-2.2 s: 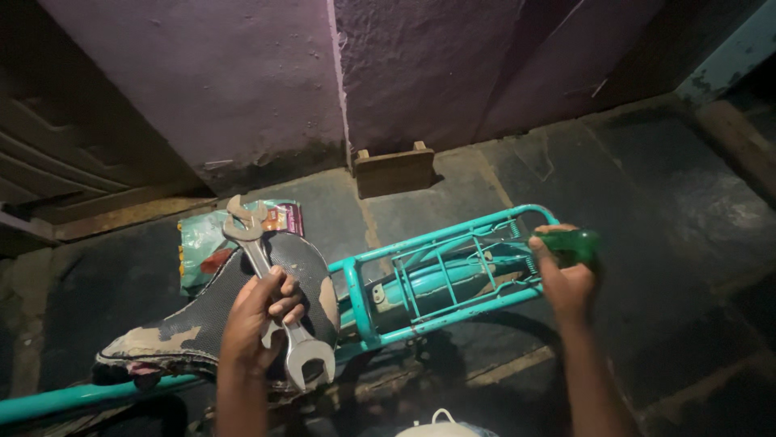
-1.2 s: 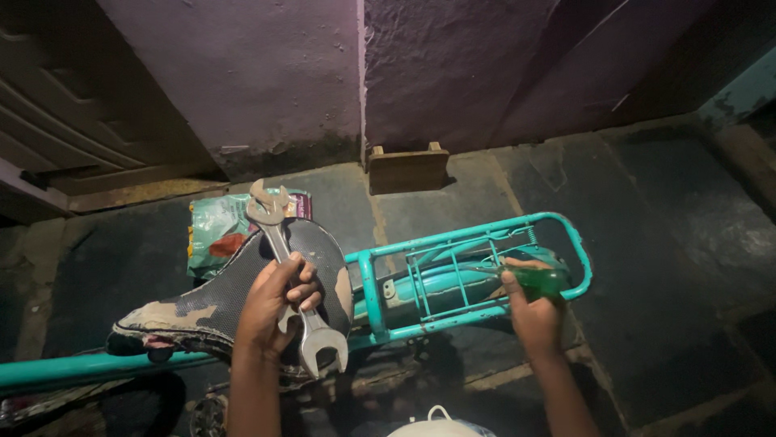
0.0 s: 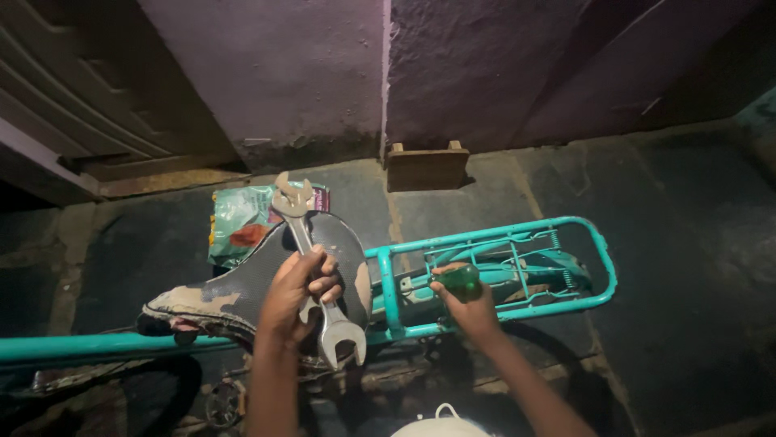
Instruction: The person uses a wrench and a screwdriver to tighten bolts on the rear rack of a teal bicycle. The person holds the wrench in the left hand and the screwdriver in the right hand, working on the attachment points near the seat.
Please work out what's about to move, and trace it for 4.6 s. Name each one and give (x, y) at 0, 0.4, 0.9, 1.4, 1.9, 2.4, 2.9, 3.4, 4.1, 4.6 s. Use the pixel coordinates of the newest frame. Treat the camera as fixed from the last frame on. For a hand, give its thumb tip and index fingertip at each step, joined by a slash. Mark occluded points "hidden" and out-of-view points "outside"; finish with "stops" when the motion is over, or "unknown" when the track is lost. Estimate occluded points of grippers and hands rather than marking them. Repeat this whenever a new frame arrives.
green-handled screwdriver: (451, 279) (452, 281) (452, 278) (449, 277) (421, 269) (422, 261) (442, 277) (589, 259) (577, 283) (605, 280)
right hand: (433, 288)/(439, 274) (434, 289)/(439, 274) (431, 284)/(436, 273) (429, 287)/(434, 275) (405, 282)/(406, 268) (400, 277)/(417, 263) (422, 288)/(433, 270) (552, 256)/(559, 252) (547, 277)/(576, 265) (575, 268)/(634, 261)

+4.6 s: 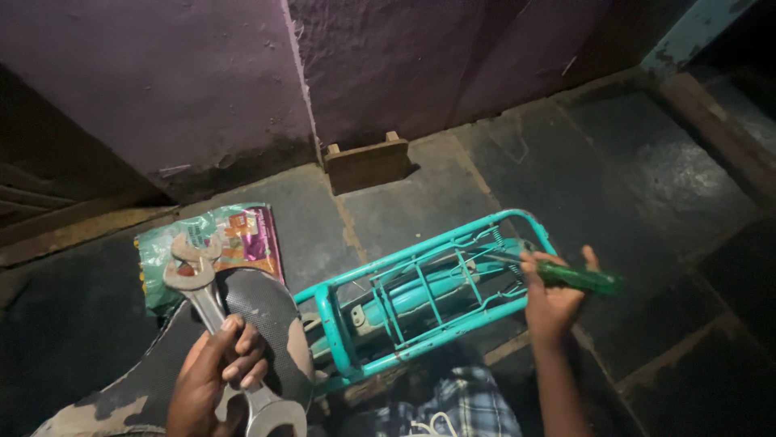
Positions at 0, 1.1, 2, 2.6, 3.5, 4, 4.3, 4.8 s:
pair of silver open-end wrenches: (230, 351) (167, 363) (156, 365) (160, 373) (175, 367) (187, 368) (183, 369) (178, 368)
green-handled screwdriver: (558, 273) (523, 275) (529, 272) (531, 269) (527, 273) (538, 257) (532, 265) (530, 262)
left hand: (227, 320)/(238, 335) (182, 371)/(200, 365) (162, 379)/(185, 369) (164, 387)/(188, 374) (178, 375)/(200, 370) (189, 370)/(211, 360) (185, 372)/(207, 360) (186, 371)/(205, 361)
right hand: (527, 266)/(583, 248) (498, 270)/(499, 261) (498, 269)/(500, 257) (502, 263)/(503, 255) (503, 267)/(494, 262) (500, 260)/(501, 252) (497, 266)/(499, 256) (493, 264)/(495, 253)

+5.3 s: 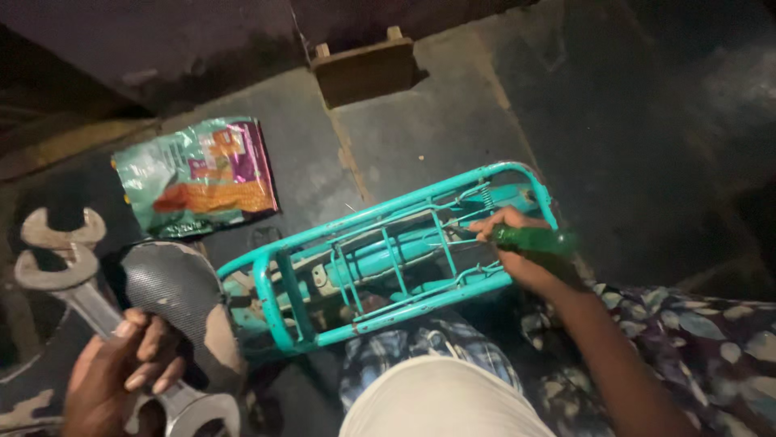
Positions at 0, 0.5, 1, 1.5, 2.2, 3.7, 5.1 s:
pair of silver open-end wrenches: (124, 337) (111, 347) (117, 342) (112, 344) (103, 351) (334, 396) (330, 381)
green-handled screwdriver: (519, 238) (510, 224) (510, 219) (504, 217) (428, 195) (376, 362) (375, 353)
left hand: (127, 321)/(145, 322) (105, 321)/(120, 324) (109, 318)/(118, 326) (107, 322)/(117, 327) (98, 322)/(109, 336) (338, 396)/(326, 366) (327, 365)/(331, 338)
right hand: (490, 230)/(488, 232) (473, 232)/(477, 225) (471, 229)/(477, 220) (468, 222)/(480, 217) (463, 218)/(477, 202) (360, 371)/(353, 343) (385, 357)/(355, 361)

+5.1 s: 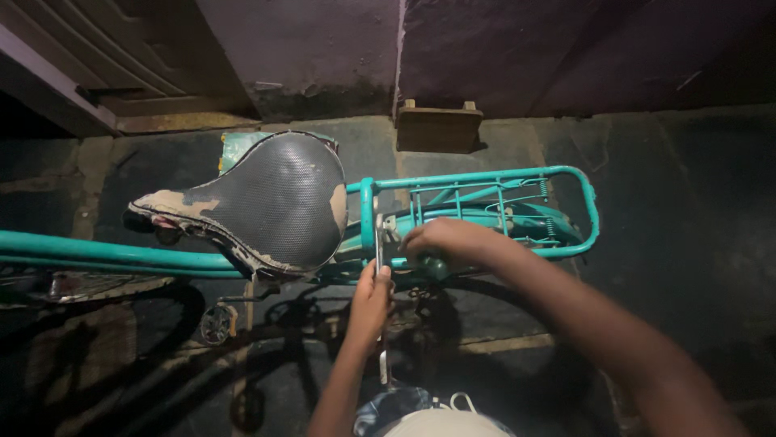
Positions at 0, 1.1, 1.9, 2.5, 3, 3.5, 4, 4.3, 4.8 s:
pair of silver open-end wrenches: (381, 291) (383, 273) (382, 267) stops
green-handled screwdriver: (430, 263) (459, 231) (439, 233) (438, 234) (425, 219) (400, 200) (415, 200) (424, 202) (414, 210)
left hand: (385, 273)/(388, 262) (388, 267)/(352, 244) (386, 255)/(368, 239) (385, 254)/(369, 240) (386, 255)/(368, 243) (388, 255)/(364, 242) (384, 254)/(363, 243) (385, 253)/(363, 244) (383, 251)/(366, 237)
right hand: (436, 270)/(414, 264) (428, 224)/(428, 218) (414, 230)/(418, 224) (412, 232)/(417, 227) (397, 223)/(403, 222) (391, 222)/(388, 204) (395, 220)/(398, 205) (400, 217)/(404, 206) (401, 223)/(394, 217)

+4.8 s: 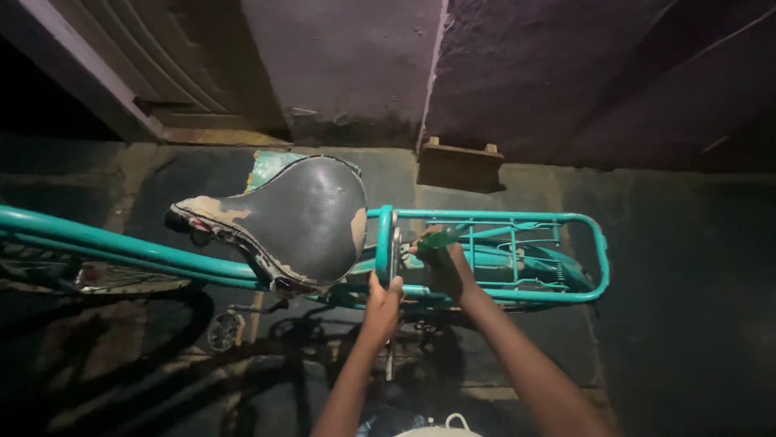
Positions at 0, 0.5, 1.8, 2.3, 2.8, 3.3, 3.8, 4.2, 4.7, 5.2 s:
left hand: (399, 277)/(383, 261) (398, 280)/(382, 266) (401, 278)/(391, 268) (401, 276)/(392, 266) (402, 277)/(395, 270) (401, 278)/(395, 273) (400, 278)/(395, 273) (401, 279)/(396, 274) (399, 279)/(395, 276) (404, 278)/(395, 268)
right hand: (419, 252)/(413, 246) (413, 253)/(419, 246) (409, 245)/(412, 243) (419, 238)/(426, 228) (416, 244)/(421, 232) (412, 248)/(417, 236) (417, 250)/(417, 238) (418, 244)/(421, 233) (420, 256)/(411, 245) (409, 253)/(409, 248)

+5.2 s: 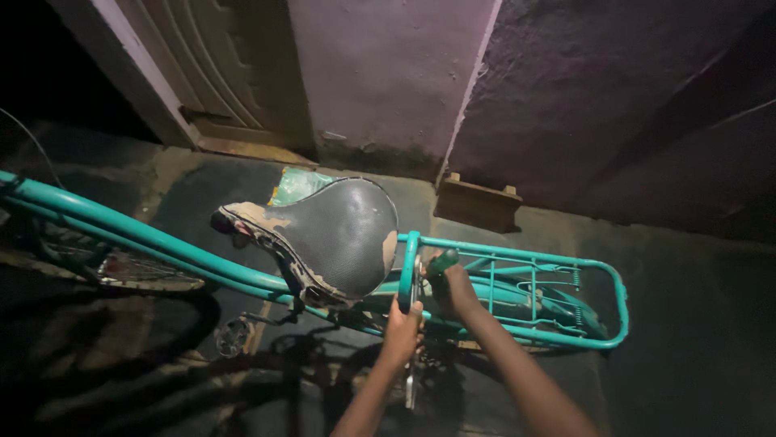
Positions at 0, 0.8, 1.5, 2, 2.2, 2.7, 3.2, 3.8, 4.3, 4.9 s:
green-handled screwdriver: (440, 263) (434, 266) (460, 250) (463, 259) (459, 263) (460, 262) (452, 261) (451, 250) (444, 256) (448, 251)
right hand: (426, 276)/(427, 271) (422, 281)/(422, 269) (432, 261)/(447, 260) (431, 260)/(448, 272) (430, 263)/(447, 275) (430, 263)/(440, 273) (427, 264)/(439, 273) (430, 264)/(437, 258) (426, 265)/(428, 254) (430, 260)/(445, 245)

